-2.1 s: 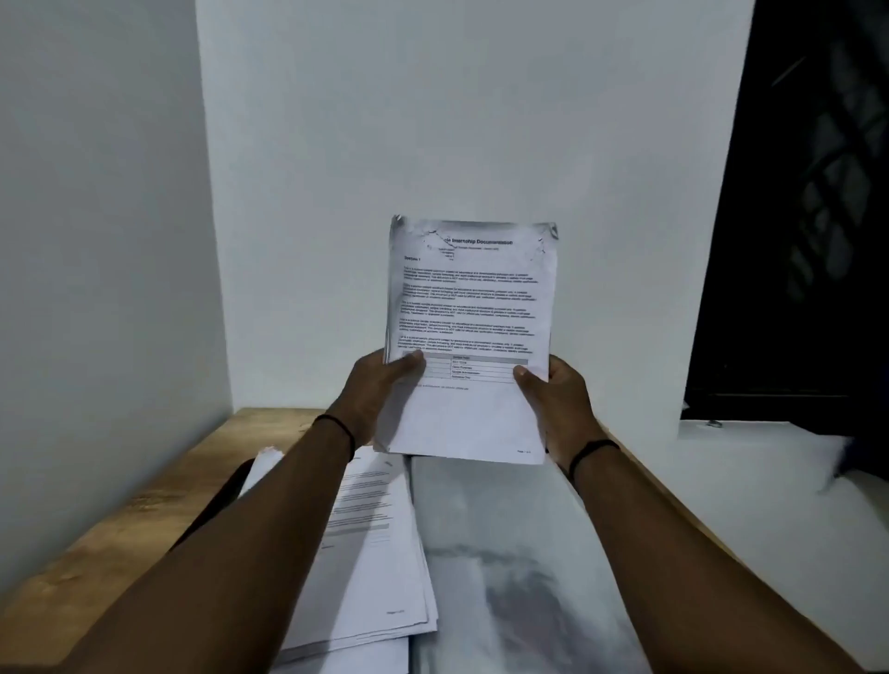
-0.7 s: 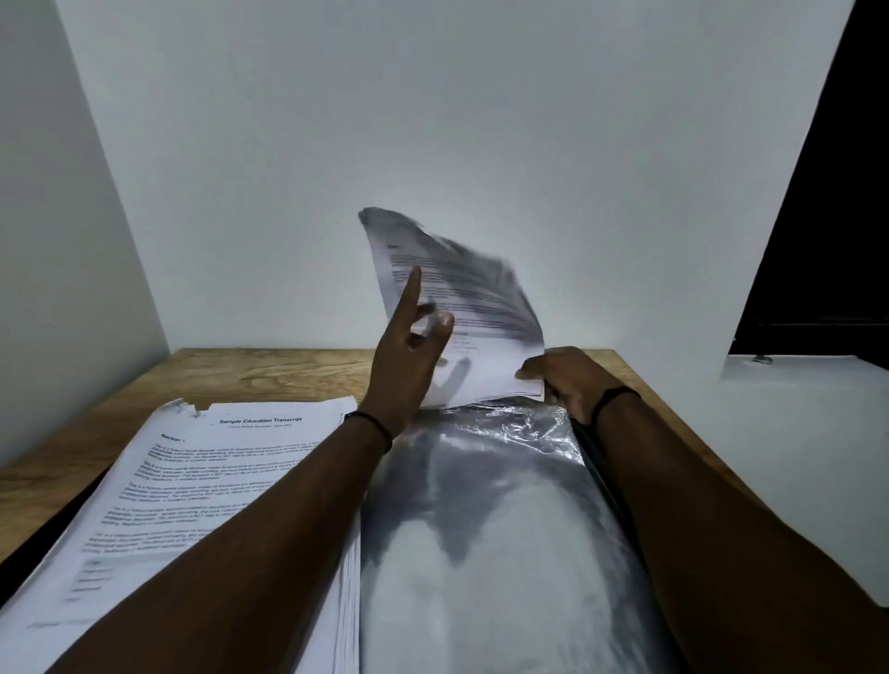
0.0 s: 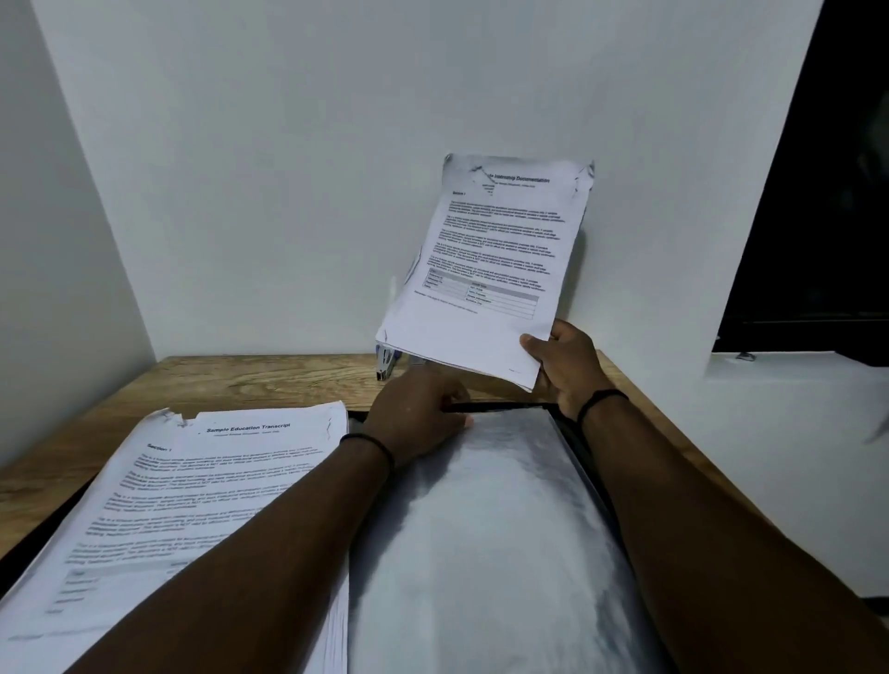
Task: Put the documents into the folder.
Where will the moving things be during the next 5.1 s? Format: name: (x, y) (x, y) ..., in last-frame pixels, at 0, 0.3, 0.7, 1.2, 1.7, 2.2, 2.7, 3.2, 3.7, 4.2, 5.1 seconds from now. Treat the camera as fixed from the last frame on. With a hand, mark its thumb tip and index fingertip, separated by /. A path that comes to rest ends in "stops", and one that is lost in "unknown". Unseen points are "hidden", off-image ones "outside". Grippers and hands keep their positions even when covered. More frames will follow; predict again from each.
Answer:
internship documentation papers: (489, 270) (476, 275) (471, 268) (471, 264) (458, 263) (449, 316) (463, 329) (456, 349) (446, 364) (453, 369) (441, 386)
left hand: (468, 417)/(466, 403) (459, 412)/(472, 411) (476, 413)/(469, 403) (478, 409)/(480, 405) (466, 401)/(478, 395) (473, 394)/(463, 380) (422, 365)/(391, 416) (443, 392)/(397, 397) (494, 405)/(481, 417) (510, 397)/(497, 405) (521, 383)/(512, 394)
right hand: (520, 342)/(521, 325) (510, 342)/(510, 324) (505, 335)/(503, 316) (505, 334)/(503, 312) (497, 333)/(493, 312) (506, 363)/(498, 348) (518, 377)/(508, 362) (516, 387)/(506, 374) (498, 381)/(495, 380) (505, 392)/(520, 397) (510, 382)/(524, 391)

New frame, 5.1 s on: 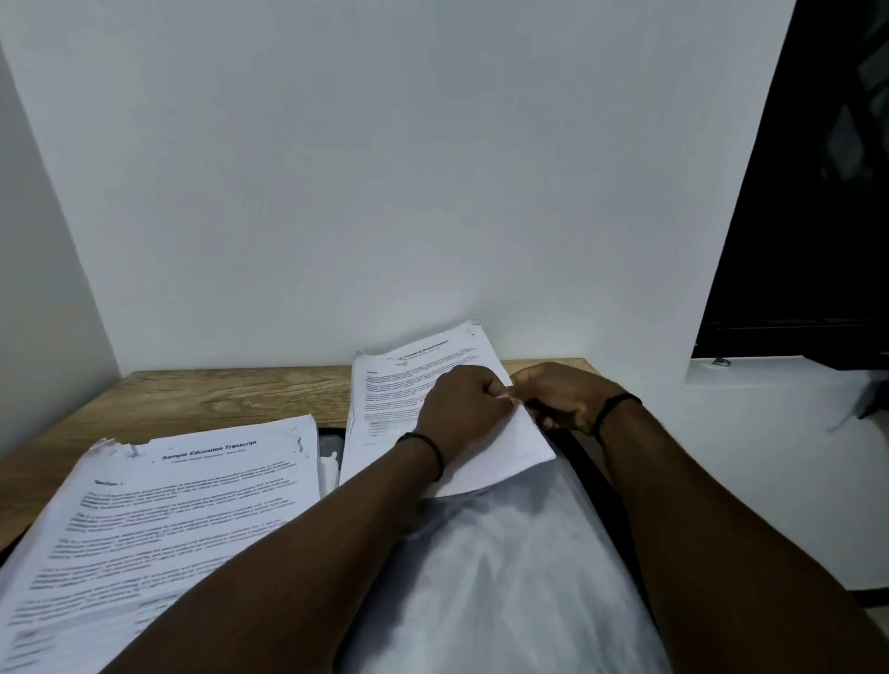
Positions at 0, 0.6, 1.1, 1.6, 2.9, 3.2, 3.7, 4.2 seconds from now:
internship documentation papers: (428, 400) (447, 434) (448, 452) (454, 486) (478, 537) (480, 552) (489, 591) (340, 606)
education transcript papers: (160, 553) (160, 553) (160, 553) (160, 553) (160, 553) (160, 553) (160, 553) (186, 579)
left hand: (510, 396)/(500, 407) (473, 422)/(456, 422) (475, 417)/(456, 417) (475, 421)/(461, 418) (478, 412)/(459, 420) (465, 396)/(463, 403) (482, 405)/(460, 393) (138, 438)/(85, 430)
right hand: (498, 394)/(512, 403) (491, 390)/(510, 404) (495, 383)/(513, 399) (501, 394)/(514, 403) (518, 368)/(529, 415) (537, 385)/(547, 442) (541, 450)/(550, 486) (261, 347)/(282, 363)

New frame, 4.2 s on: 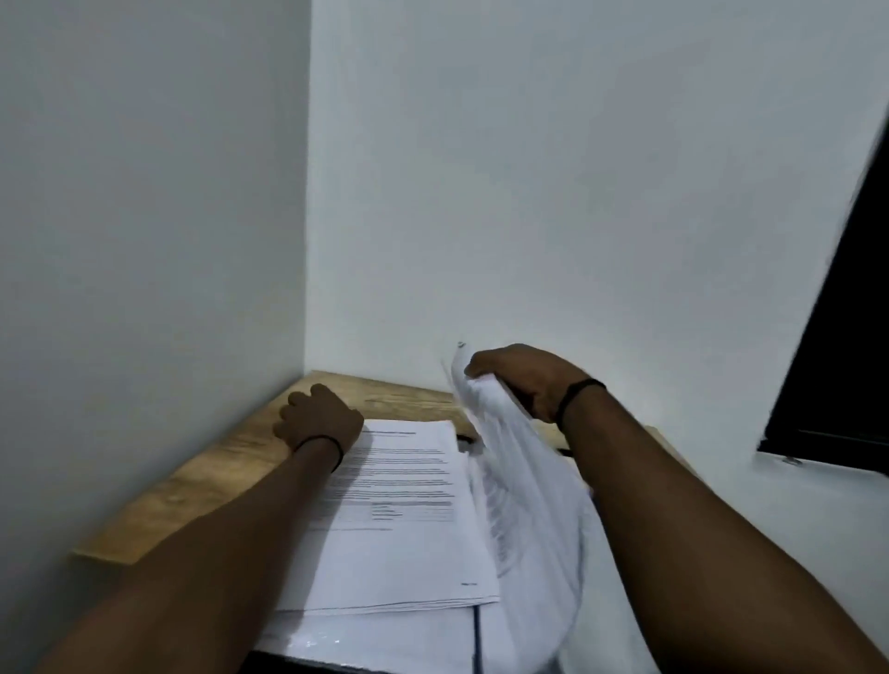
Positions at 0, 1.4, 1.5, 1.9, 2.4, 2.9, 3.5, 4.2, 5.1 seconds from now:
internship documentation papers: (525, 500) (322, 516) stops
education transcript papers: (382, 503) (470, 325) (504, 325) (542, 382) (553, 404) (561, 416) (553, 362) (559, 367) (537, 397)
left hand: (351, 413)/(319, 402) (419, 256)/(415, 264) (461, 297)/(461, 295) (508, 361)/(504, 359) (518, 414)/(505, 427) (512, 430)/(497, 449) (498, 374)/(493, 374) (556, 468)/(564, 475) (561, 451)/(571, 446)
right hand: (468, 370)/(474, 381) (520, 298)/(524, 292) (551, 307)/(556, 300) (581, 441)/(576, 422) (590, 452)/(591, 434) (597, 473)/(594, 453) (585, 418)/(583, 406) (582, 422)/(583, 412) (579, 440)/(573, 426)

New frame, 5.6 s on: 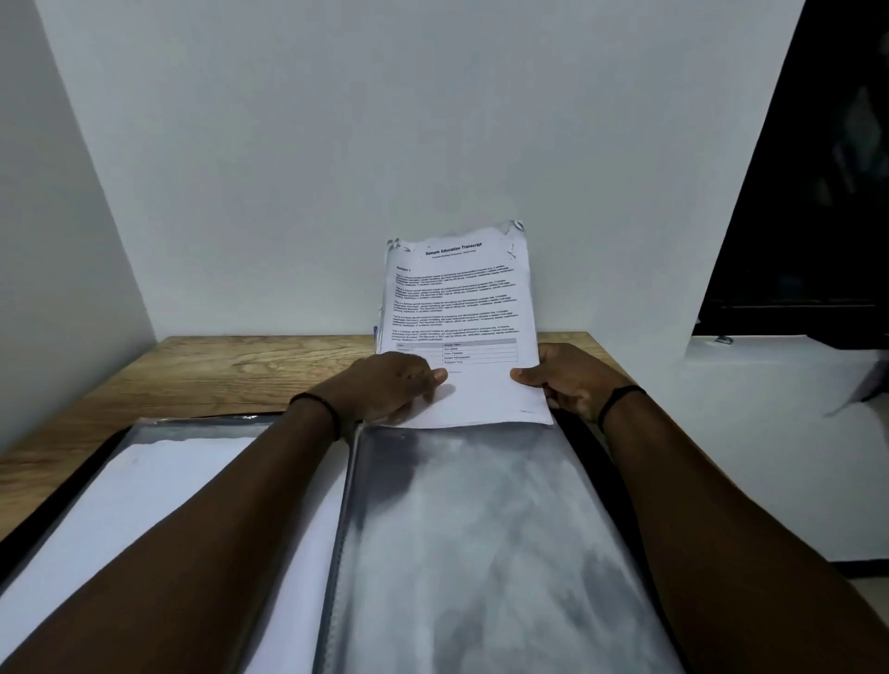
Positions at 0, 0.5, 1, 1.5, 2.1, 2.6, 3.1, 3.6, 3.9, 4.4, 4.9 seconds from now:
education transcript papers: (457, 327) (458, 330) (452, 346) (452, 376) (451, 398) (462, 432) (472, 459) (474, 493) (471, 501) (472, 532) (462, 548)
left hand: (447, 371)/(425, 398) (428, 372)/(373, 416) (460, 380)/(422, 401) (497, 410)/(488, 395) (491, 410)/(466, 413) (491, 400)/(464, 404) (494, 402)/(469, 405) (496, 403)/(473, 404) (493, 405)/(470, 407) (490, 392)/(464, 400) (482, 381)/(470, 392)
right hand: (509, 378)/(500, 365) (510, 378)/(502, 363) (507, 383)/(496, 367) (507, 392)/(493, 384) (486, 365)/(489, 381) (503, 377)/(518, 394) (512, 380)/(532, 390) (511, 382)/(525, 393) (507, 383)/(517, 391) (510, 355)/(507, 377) (510, 358)/(512, 377)

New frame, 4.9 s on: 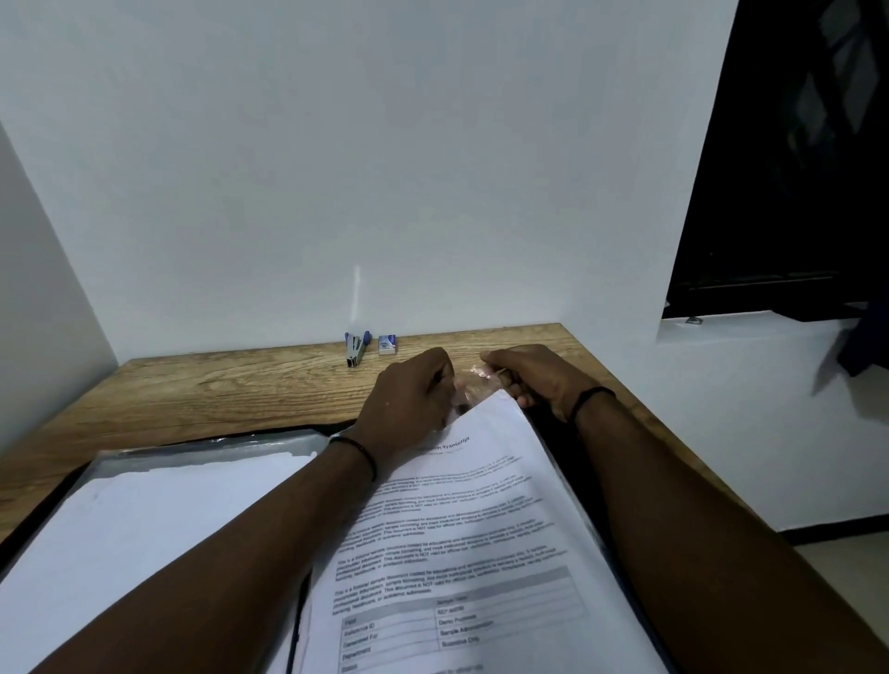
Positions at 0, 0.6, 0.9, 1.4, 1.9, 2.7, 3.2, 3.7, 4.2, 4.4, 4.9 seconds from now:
education transcript papers: (451, 549) (464, 546) (470, 556) (153, 637) (205, 496) (205, 496) (205, 496) (205, 496) (205, 496) (205, 496) (287, 369)
black zippered folder with plastic sleeves: (308, 563) (308, 563) (308, 563) (308, 563) (308, 563) (308, 563) (308, 563) (308, 563) (308, 563) (315, 497) (304, 521)
left hand: (451, 382)/(440, 393) (462, 387)/(445, 375) (407, 389)/(375, 421) outside (239, 502)/(248, 471) (238, 403)/(197, 397) (305, 459)/(269, 446) (126, 502)/(87, 485) outside outside/(6, 515) (92, 260)/(178, 305)
right hand: (480, 356)/(484, 375) (496, 382)/(509, 430) (520, 517)/(497, 516) outside/(29, 543) (280, 498)/(306, 455) (367, 393)/(367, 413) (498, 482)/(513, 481) (277, 418)/(277, 448) (100, 538)/(144, 485) (85, 550)/(129, 491) (168, 214)/(186, 314)

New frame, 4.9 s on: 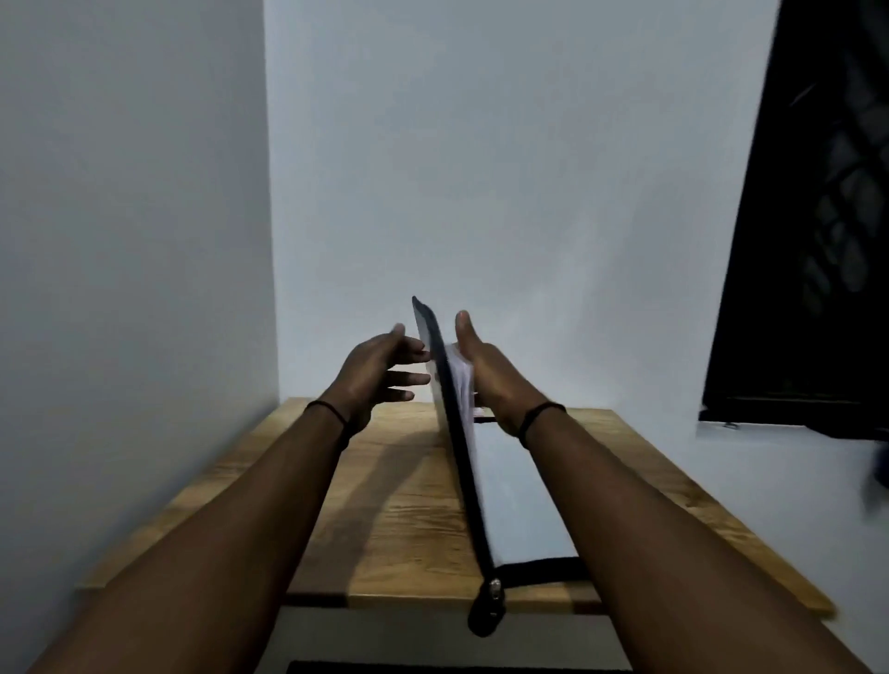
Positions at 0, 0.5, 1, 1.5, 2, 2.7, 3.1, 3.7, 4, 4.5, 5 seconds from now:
black zippered folder with plastic sleeves: (475, 479) (571, 489) (581, 504) (590, 472) (592, 458) (595, 465) (576, 464) (575, 482) (570, 484) (548, 477) (534, 480)
left hand: (404, 327)/(425, 353) (561, 445)/(524, 462) (565, 467)/(541, 466) (536, 439)/(532, 434) (504, 455)/(494, 492) (497, 503)/(485, 519) (464, 482)/(453, 497) (534, 539)/(516, 481) (502, 499)/(510, 477) (565, 559)/(558, 500) (519, 527)/(512, 481)
right hand: (458, 312)/(427, 357) (663, 470)/(674, 477) (572, 476)/(584, 478) (580, 453)/(595, 448) (527, 458)/(543, 482) (524, 509)/(522, 502) (598, 512)/(608, 525) (544, 537)/(553, 548) (628, 566)/(645, 583) (562, 535)/(570, 551) (538, 526)/(549, 545)

